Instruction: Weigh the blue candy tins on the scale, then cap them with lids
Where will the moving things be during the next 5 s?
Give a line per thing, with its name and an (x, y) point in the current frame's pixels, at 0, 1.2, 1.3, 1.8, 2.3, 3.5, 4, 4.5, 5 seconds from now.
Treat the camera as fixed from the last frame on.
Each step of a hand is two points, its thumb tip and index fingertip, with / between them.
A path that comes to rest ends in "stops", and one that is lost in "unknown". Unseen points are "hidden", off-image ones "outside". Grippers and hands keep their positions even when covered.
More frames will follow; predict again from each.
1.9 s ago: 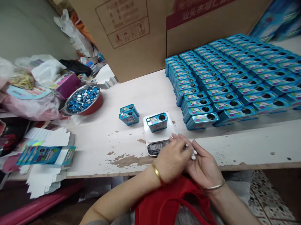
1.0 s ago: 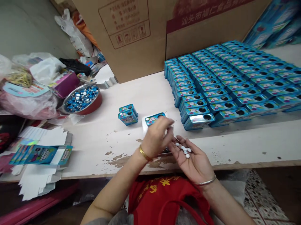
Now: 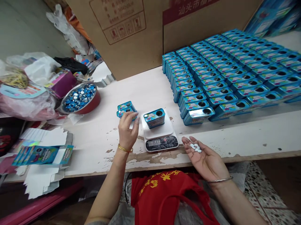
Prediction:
blue candy tin: (155, 118) (155, 118) (155, 118) (155, 118) (155, 118) (155, 118) (155, 118) (155, 118) (165, 115)
handful of white candies: (196, 148) (189, 149) (190, 149) (202, 148) (203, 148) (203, 146) hidden hidden hidden
left hand: (139, 119)/(140, 115) (163, 119)/(163, 119) (156, 113)/(156, 112) (143, 113)/(145, 111) (162, 121)/(160, 111) (153, 117)/(150, 108) (145, 118)/(143, 111) (144, 118)/(142, 112) (164, 121)/(165, 110)
right hand: (196, 143)/(193, 137) (189, 144)/(184, 139) (190, 143)/(186, 138) (203, 142)/(199, 137) (203, 141)/(198, 137) (202, 141)/(198, 136) (163, 107)/(157, 109) (156, 108)/(154, 101) (176, 135)/(174, 143)

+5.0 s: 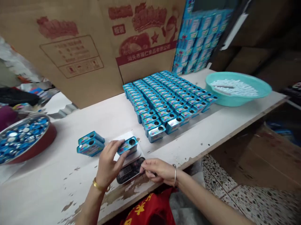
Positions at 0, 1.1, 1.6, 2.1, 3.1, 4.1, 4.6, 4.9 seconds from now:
blue candy tin: (127, 147) (181, 133) stops
blue candy tin: (90, 148) (89, 149) (121, 146) (121, 149) stops
handful of white candies: hidden (158, 177) (159, 170) hidden hidden hidden (166, 163) (167, 163)
left hand: (129, 151)/(128, 141) (91, 153)/(90, 148) (121, 145)/(120, 143) (100, 155)/(99, 149) (118, 163)/(114, 151) (122, 151)/(116, 139) (105, 153)/(104, 145) (122, 150)/(115, 139)
right hand: (141, 164)/(142, 172) (153, 168)/(151, 173) (154, 172)/(152, 170) (154, 181)/(153, 180) (124, 148)/(129, 149) (128, 141)/(127, 142) (163, 159)/(161, 157) (163, 157)/(161, 156)

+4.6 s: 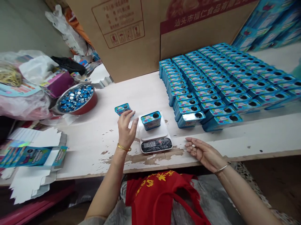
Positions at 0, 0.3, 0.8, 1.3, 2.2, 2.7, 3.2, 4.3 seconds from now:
blue candy tin: (151, 120) (151, 120) (284, 102) (261, 102) (252, 114) (252, 114) (252, 114) hidden
blue candy tin: (122, 109) (122, 109) (122, 109) (122, 109) (149, 115) (150, 120) (150, 120) (287, 103)
left hand: (137, 119)/(136, 113) (151, 121)/(147, 110) (270, 113)/(277, 98) (257, 107)/(262, 94) (148, 117)/(146, 110) (131, 116)/(129, 112) (129, 128)/(129, 126) (285, 111)/(285, 97)
right hand: (191, 141)/(188, 139) (192, 139)/(188, 139) (190, 131)/(186, 134) (201, 130)/(190, 134) (194, 138)/(187, 138) (192, 141)/(188, 139) (190, 141)/(187, 140) (201, 136)/(190, 138)

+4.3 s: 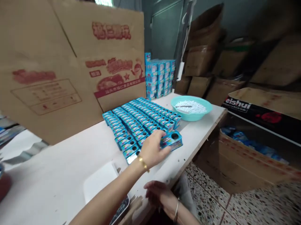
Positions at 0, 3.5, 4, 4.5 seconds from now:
red metal bowl of lids: (4, 182) (4, 182) (4, 182) (53, 176)
left hand: (170, 147)/(167, 139) (92, 222)/outside (103, 209)/outside unknown

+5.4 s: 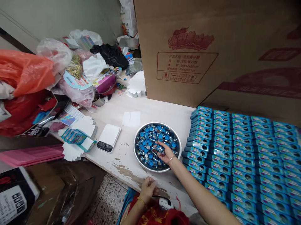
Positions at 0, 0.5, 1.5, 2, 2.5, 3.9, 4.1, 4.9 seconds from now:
handful of round blue lids: (160, 149) (159, 155) outside outside outside outside outside outside
round blue lid: hidden hidden (202, 195) (203, 188) hidden (202, 189) stops
left hand: (158, 178)/(154, 182) (154, 156)/(154, 151) (203, 200)/(199, 193) (203, 188)/(201, 186) (223, 210)/(215, 204) outside unknown
right hand: (157, 141)/(156, 143) (158, 147)/(157, 147) outside/(253, 223) (262, 221)/(254, 210) outside outside outside outside

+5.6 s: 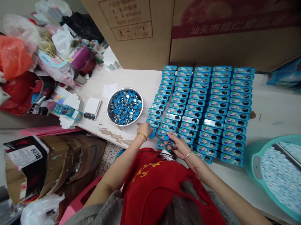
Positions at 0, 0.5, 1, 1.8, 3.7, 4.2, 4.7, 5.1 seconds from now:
handful of round blue lids: (169, 142) (168, 135) (171, 135) (168, 136) (169, 130) (174, 127) (171, 127) (170, 123)
left hand: (153, 129)/(151, 129) (162, 131)/(161, 127) (156, 118)/(155, 118) (167, 134)/(163, 135) (166, 127)/(165, 126) (158, 114)/(154, 113) unknown
right hand: (168, 134)/(168, 135) (166, 129)/(166, 130) (165, 127)/(167, 131) (161, 135)/(164, 138) (164, 129)/(167, 120) (174, 119)/(170, 122) (168, 117)/(168, 122) (169, 110)/(167, 117)

